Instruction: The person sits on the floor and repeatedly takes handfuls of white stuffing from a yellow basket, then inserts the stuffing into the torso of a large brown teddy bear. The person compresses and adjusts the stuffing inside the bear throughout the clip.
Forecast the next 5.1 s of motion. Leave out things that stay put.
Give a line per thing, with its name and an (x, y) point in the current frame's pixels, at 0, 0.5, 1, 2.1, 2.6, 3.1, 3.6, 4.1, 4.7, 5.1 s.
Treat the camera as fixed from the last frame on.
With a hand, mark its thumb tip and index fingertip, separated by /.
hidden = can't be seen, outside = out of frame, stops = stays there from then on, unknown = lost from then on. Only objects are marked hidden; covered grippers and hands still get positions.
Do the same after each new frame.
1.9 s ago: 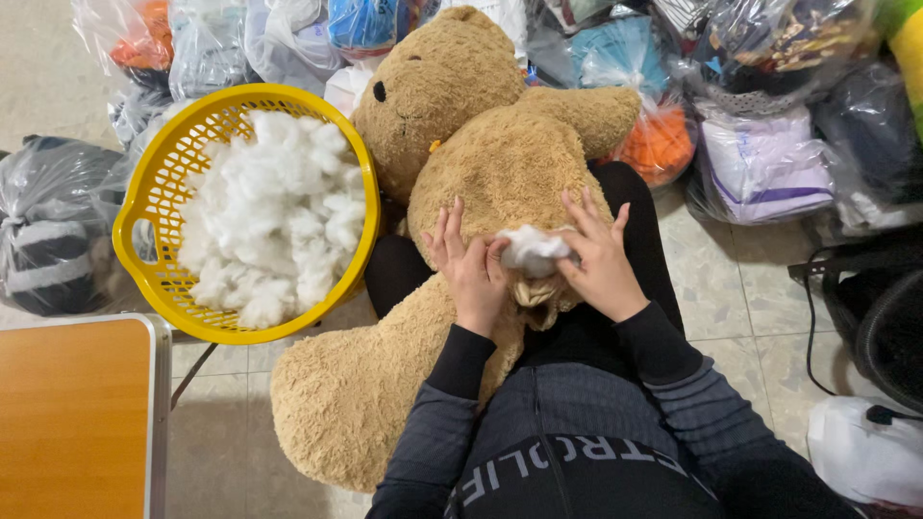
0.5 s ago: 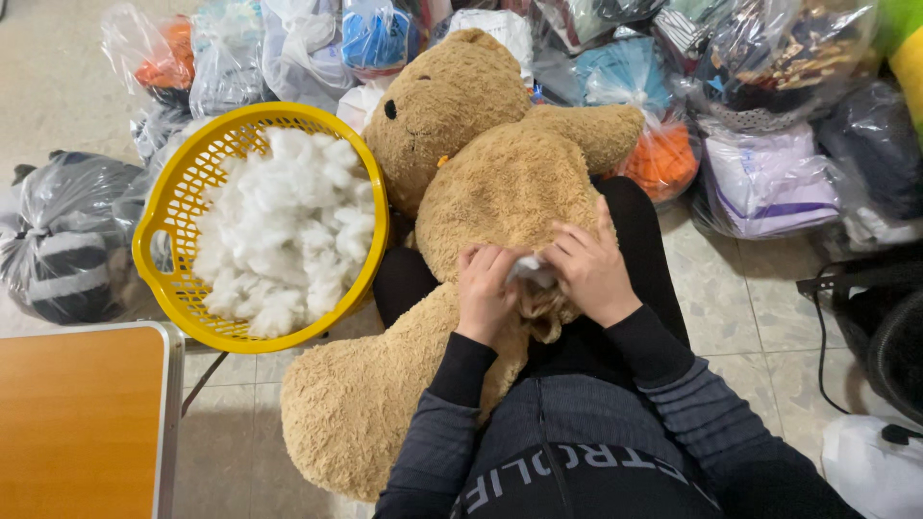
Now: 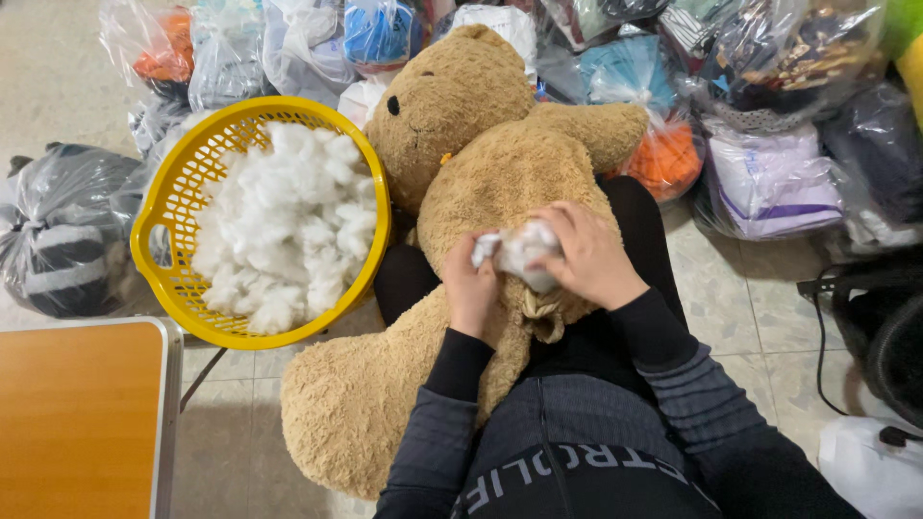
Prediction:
clump of white stuffing: (522, 249) (535, 262) (560, 250) (254, 214) hidden hidden hidden hidden hidden hidden
left hand: (492, 252)/(494, 235) (549, 288)/(536, 232) (508, 261)/(518, 242) (279, 268)/(277, 261) (301, 283)/(283, 289) (340, 273)/(310, 275) (432, 231)/(425, 221) (523, 252)/(525, 240) stops
right hand: (534, 264)/(536, 217) (564, 264)/(549, 253) (579, 223)/(568, 215) (346, 281)/(328, 239) (348, 294)/(320, 279) (364, 279)/(353, 257) (519, 244)/(518, 234) (541, 286)/(549, 280) (535, 283)/(544, 273) (545, 270)/(551, 274)

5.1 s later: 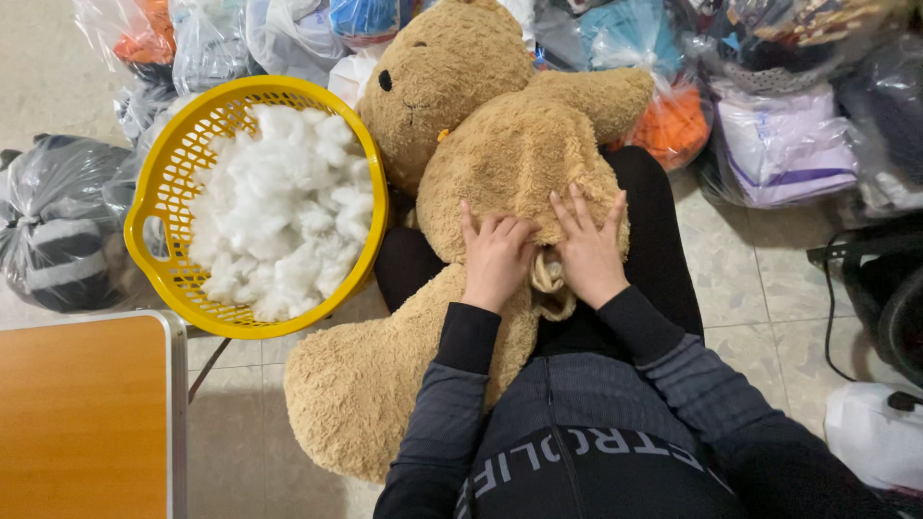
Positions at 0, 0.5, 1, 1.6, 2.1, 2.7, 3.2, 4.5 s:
clump of white stuffing: hidden (562, 244) (526, 226) (509, 216) (516, 221) (541, 242) (521, 240) (533, 192)
left hand: (530, 238)/(535, 229) (531, 244)/(541, 225) (520, 233)/(520, 217) (508, 233)/(499, 206) (515, 236)/(504, 210) (518, 240)/(520, 204) (531, 241)/(527, 212) (526, 214)/(524, 165)
right hand: (558, 253)/(564, 257) (588, 234)/(581, 237) (554, 236)/(560, 229) (556, 264)/(565, 263) (562, 254)/(570, 261) (573, 234)/(572, 239) (540, 226)/(540, 225) (582, 246)/(594, 237)

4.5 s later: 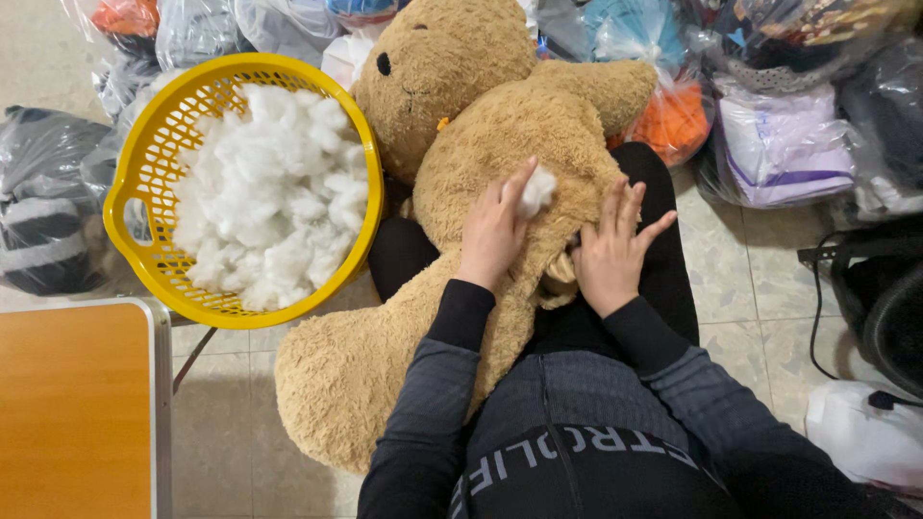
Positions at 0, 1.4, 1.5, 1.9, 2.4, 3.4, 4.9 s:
large brown teddy bear: (496, 193) (501, 195) (502, 197) (499, 202) (495, 205) (500, 204) (494, 219)
clump of white stuffing: (537, 189) (545, 214) (547, 218) (540, 222) (546, 232) (538, 196) (321, 224)
left hand: (528, 211)/(529, 161) (529, 234)/(540, 192) (533, 236)/(544, 196) (525, 243)/(537, 201) (514, 242)/(522, 198) (539, 223)/(529, 185) (434, 212)/(385, 179)
right hand: (582, 245)/(594, 236) (563, 240)/(572, 222) (558, 233)/(566, 209) (578, 245)/(586, 248) (598, 252)/(569, 231) (571, 216)/(574, 193) (561, 269)/(571, 272)

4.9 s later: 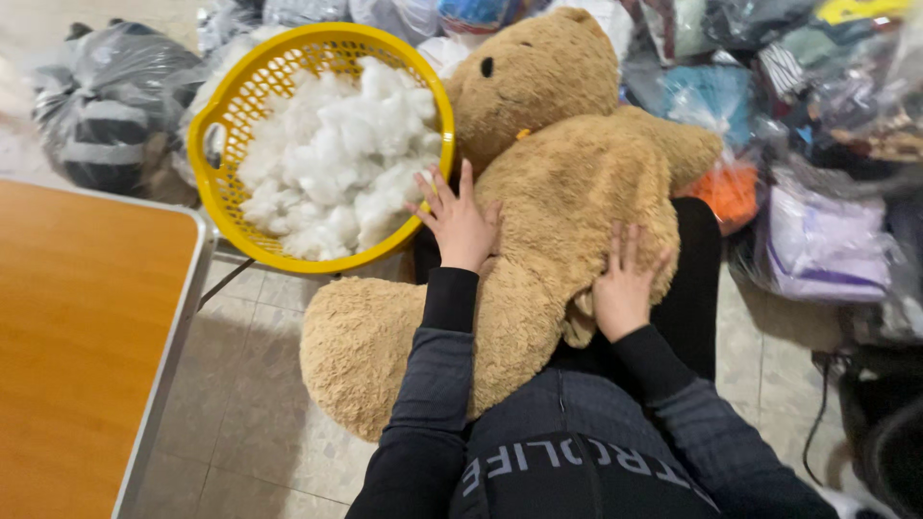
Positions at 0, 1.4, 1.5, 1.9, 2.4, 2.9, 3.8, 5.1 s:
large brown teddy bear: (552, 226) (559, 213) (560, 213) (556, 211) (559, 216) (562, 207) stops
clump of white stuffing: hidden hidden hidden hidden hidden (631, 269) (651, 236) (609, 220)
left hand: (499, 205)/(463, 162) (593, 228)/(588, 198) (594, 229)/(589, 199) (594, 233)/(590, 200) (597, 230)/(588, 201) (595, 218)/(588, 196) (632, 273)/(635, 239) (607, 234)/(599, 208)
right hand: (601, 291)/(610, 297) (607, 280)/(616, 273) (603, 278)/(614, 258) (594, 272)/(606, 234) (627, 279)/(625, 281) (657, 275)/(646, 261) (668, 229)/(657, 214) (632, 207)/(628, 207)

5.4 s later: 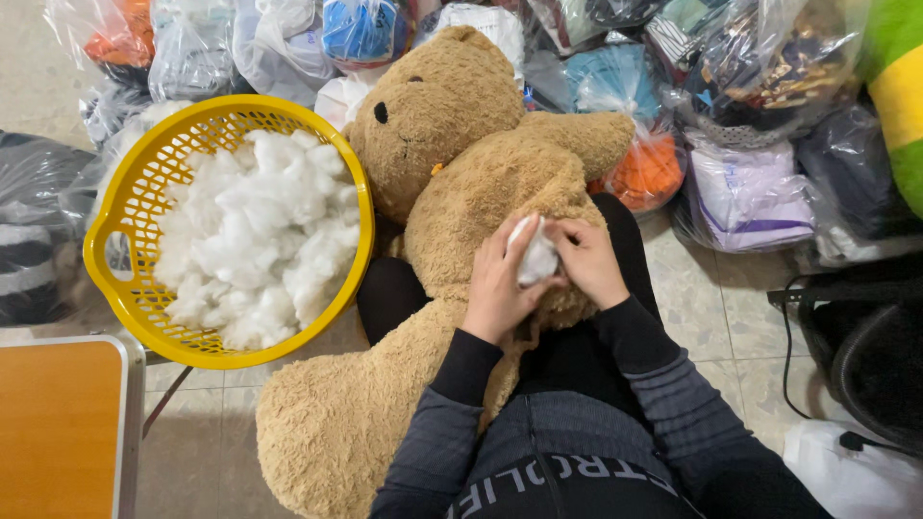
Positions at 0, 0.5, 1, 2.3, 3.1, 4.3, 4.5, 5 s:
clump of white stuffing: (535, 252) (520, 257) (529, 265) (480, 253) (367, 262) hidden hidden hidden
clump of white stuffing: hidden hidden hidden hidden (498, 265) (519, 282) (543, 291) (551, 281)
left hand: (555, 280)/(532, 221) (512, 265)/(516, 240) (503, 275)/(513, 253) (440, 230)/(439, 221) (314, 258)/(329, 241) (479, 271)/(477, 237) (550, 315)/(559, 268) (536, 289)/(541, 282)
right hand: (550, 228)/(540, 225) (578, 245)/(586, 229) (600, 227)/(598, 213) (500, 292)/(512, 243) (500, 281)/(499, 253) (523, 320)/(521, 249) (538, 318)/(535, 229) (545, 311)/(571, 202)

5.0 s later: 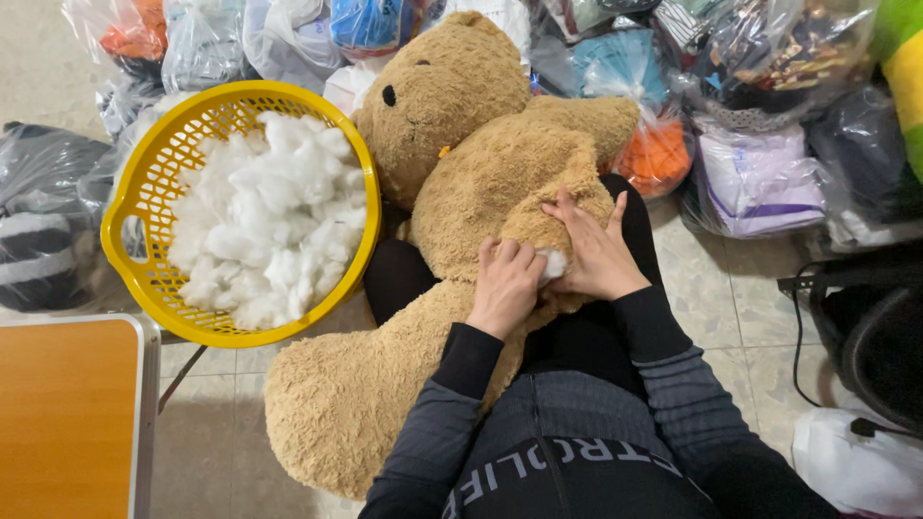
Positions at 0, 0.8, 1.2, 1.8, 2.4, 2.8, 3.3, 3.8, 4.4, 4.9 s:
clump of white stuffing: (552, 264) (500, 246) (533, 261) (539, 259) (538, 262) (523, 258) (482, 248) (389, 234) (519, 223) (514, 224)
left hand: (538, 272)/(542, 264) (465, 262)/(469, 235) (515, 276)/(535, 238) (532, 263)/(537, 250) (523, 275)/(535, 258) (508, 266)/(506, 244) (453, 243)/(448, 233) (384, 239)/(375, 230) (536, 255)/(509, 204) (509, 246)/(508, 212)
right hand: (548, 294)/(570, 184) (544, 296)/(545, 194) (546, 286)/(550, 193) (541, 286)/(542, 196) (543, 290)/(540, 191) (540, 290)/(533, 196) (531, 302)/(527, 206) (538, 280)/(537, 245) (543, 260)/(541, 247) (578, 269)/(570, 265)

